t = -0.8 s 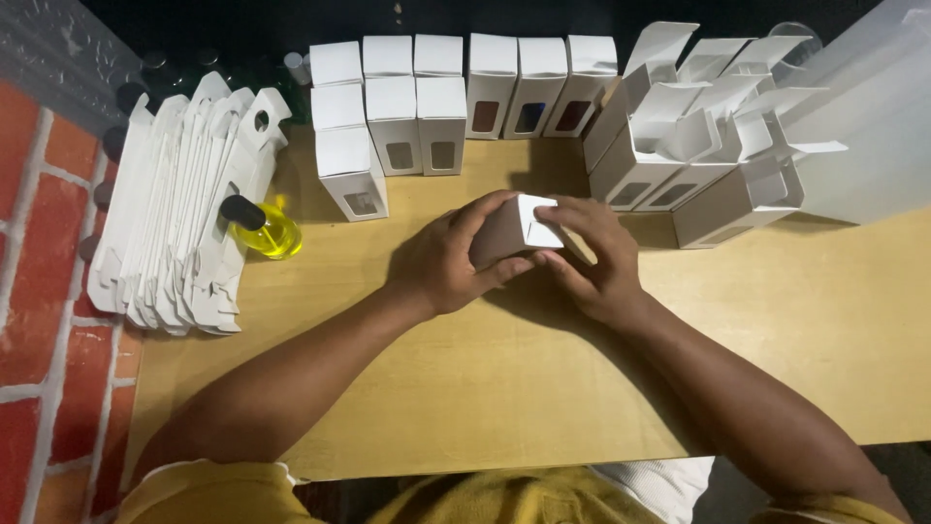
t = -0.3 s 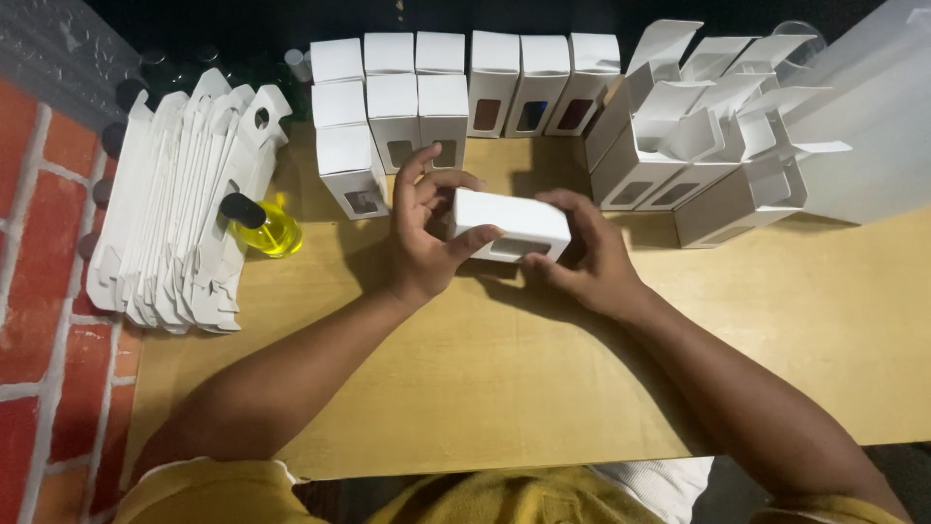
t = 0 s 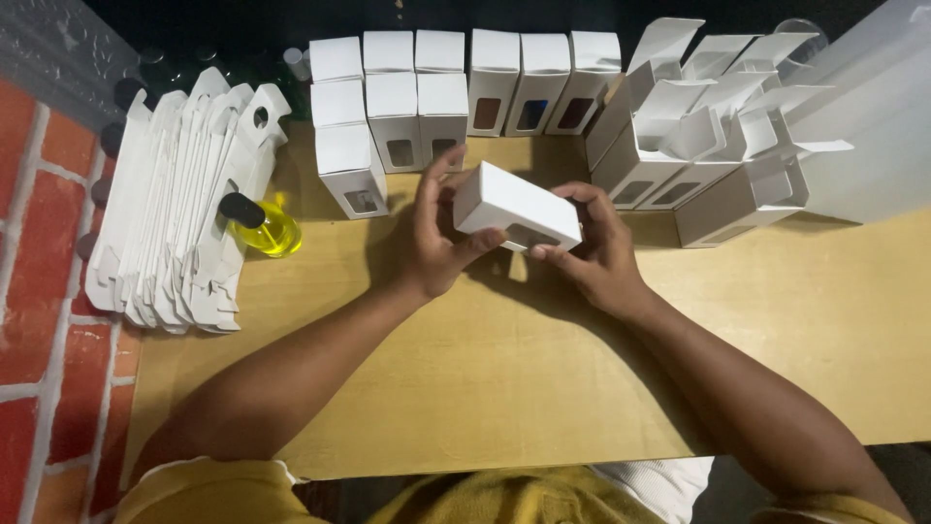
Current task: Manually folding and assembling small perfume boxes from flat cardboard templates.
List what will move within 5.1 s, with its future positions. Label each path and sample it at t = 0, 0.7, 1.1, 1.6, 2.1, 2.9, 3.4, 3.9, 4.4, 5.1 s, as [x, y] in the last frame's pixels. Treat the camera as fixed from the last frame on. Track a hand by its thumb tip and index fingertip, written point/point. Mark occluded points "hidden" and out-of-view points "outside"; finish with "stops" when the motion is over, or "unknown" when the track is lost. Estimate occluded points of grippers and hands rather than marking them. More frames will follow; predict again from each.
white windowed perfume box: [516, 210] [514, 237] [515, 233] [516, 235] [517, 234] [515, 234] [517, 235] [518, 238] [527, 254] [522, 247]
left hand: [500, 241]/[455, 156] [518, 282]/[496, 182] [520, 276]/[494, 183] [519, 278]/[492, 185] [522, 279]/[497, 185] [520, 275]/[492, 179] [527, 280]/[507, 184] [524, 279]/[510, 203] [530, 281]/[529, 222] [526, 285]/[519, 211]
right hand: [534, 251]/[556, 195] [532, 275]/[523, 239] [538, 267]/[527, 243] [533, 266]/[530, 231] [532, 264]/[529, 218] [532, 272]/[530, 229] [532, 277]/[519, 248] [542, 293]/[525, 246] [521, 344]/[501, 278] [531, 300]/[519, 235]

